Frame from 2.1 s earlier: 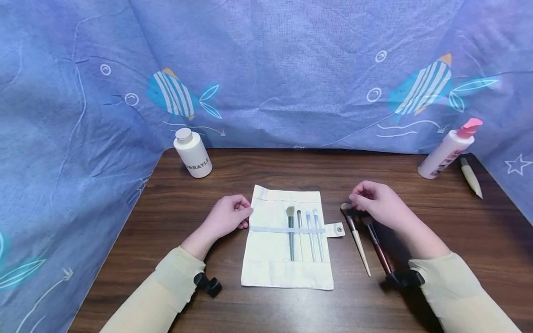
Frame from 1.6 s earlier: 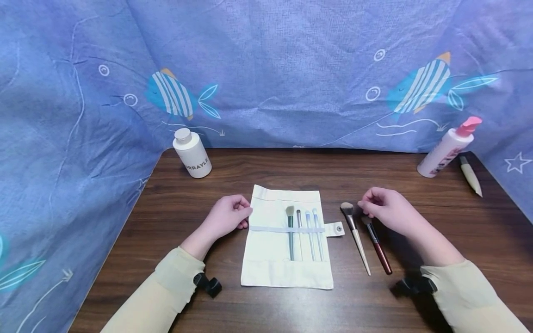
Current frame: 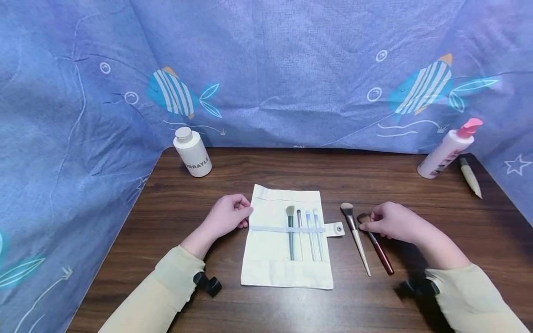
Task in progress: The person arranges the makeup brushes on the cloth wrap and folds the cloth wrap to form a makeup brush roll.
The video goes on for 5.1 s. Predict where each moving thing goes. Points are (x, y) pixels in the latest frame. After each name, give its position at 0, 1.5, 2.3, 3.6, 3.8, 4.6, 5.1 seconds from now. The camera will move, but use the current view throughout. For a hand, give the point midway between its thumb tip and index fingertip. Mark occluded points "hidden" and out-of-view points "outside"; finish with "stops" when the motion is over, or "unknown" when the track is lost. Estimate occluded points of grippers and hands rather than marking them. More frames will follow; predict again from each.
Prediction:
makeup brush with dark red handle: (376, 244) (376, 238) (377, 228) (367, 228) (364, 227) (354, 223) (346, 217)
right hand: (369, 230) (373, 223) (372, 213) (360, 212) (359, 210) (356, 208) (348, 202)

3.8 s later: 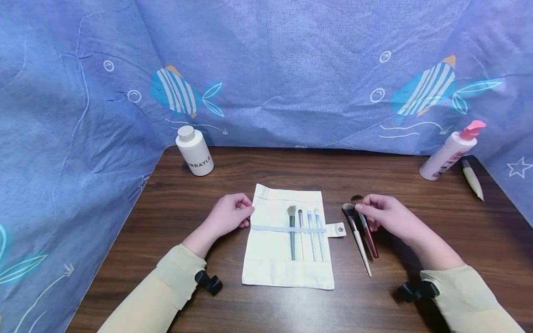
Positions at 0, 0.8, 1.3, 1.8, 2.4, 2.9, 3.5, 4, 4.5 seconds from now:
makeup brush with dark red handle: (366, 228) (356, 224) (347, 217) (342, 215) (336, 213) (329, 210) (314, 201) (301, 198) (291, 198)
right hand: (361, 211) (358, 208) (350, 202) (346, 200) (341, 198) (333, 196) (318, 186) (308, 184) (297, 184)

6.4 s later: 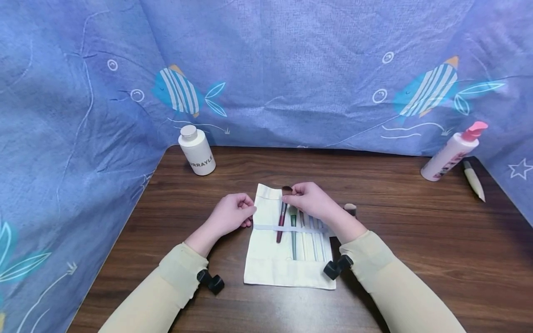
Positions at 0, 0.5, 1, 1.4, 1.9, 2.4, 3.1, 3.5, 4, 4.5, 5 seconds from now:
makeup brush with dark red handle: (282, 216) (282, 224) (282, 229) stops
angled makeup brush with cream handle: (351, 212) (351, 212) (351, 212) (351, 212) (351, 212) (351, 212) (351, 212) (351, 212) (351, 212) (351, 212) (362, 239)
right hand: (290, 202) (287, 208) (287, 212) (283, 217) (289, 205) (300, 203) (322, 200) (331, 203) (345, 206) (355, 216) (354, 221)

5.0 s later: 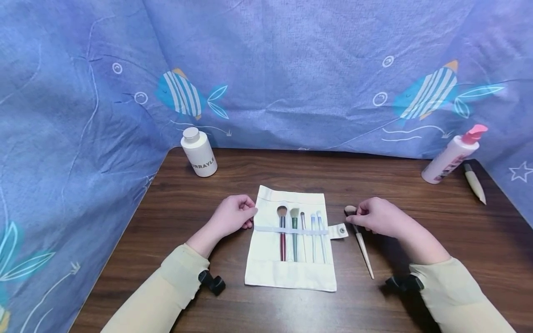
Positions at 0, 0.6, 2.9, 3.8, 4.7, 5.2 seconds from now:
angled makeup brush with cream handle: (361, 240) (357, 238) (360, 228) (341, 222) (321, 212) (310, 205)
right hand: (355, 223) (354, 225) (350, 214) (340, 203) (326, 196) (313, 191)

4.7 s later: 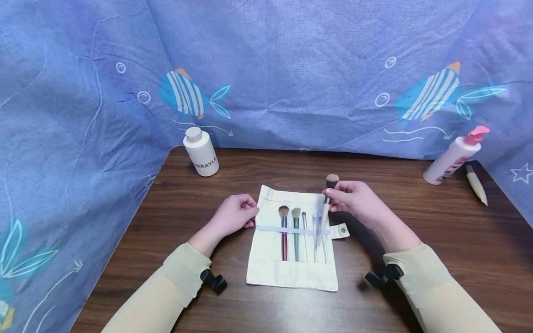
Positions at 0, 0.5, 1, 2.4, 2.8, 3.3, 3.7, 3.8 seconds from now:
angled makeup brush with cream handle: (326, 210) (313, 205) (307, 205) (287, 195) (283, 198) (277, 207) (274, 213) (272, 214)
right hand: (328, 196) (315, 191) (309, 190) (297, 180) (292, 184) (284, 192) (282, 197) (280, 198)

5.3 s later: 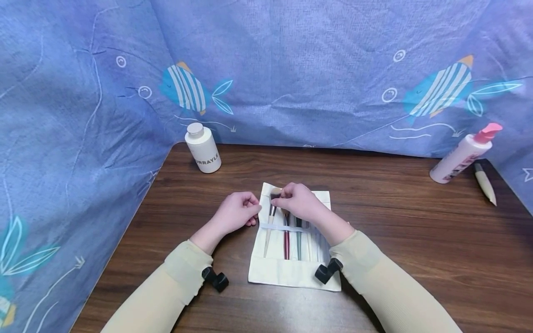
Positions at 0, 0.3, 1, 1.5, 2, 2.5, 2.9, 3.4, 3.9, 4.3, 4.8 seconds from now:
left hand: (260, 209) (260, 209) (260, 209) (260, 210) (260, 209) (260, 209) (260, 209) (260, 209) (260, 209) (261, 203) (261, 196)
right hand: (277, 205) (276, 205) (275, 206) (274, 208) (274, 210) (273, 212) (270, 215) (272, 216) (278, 208) (298, 219) (333, 261)

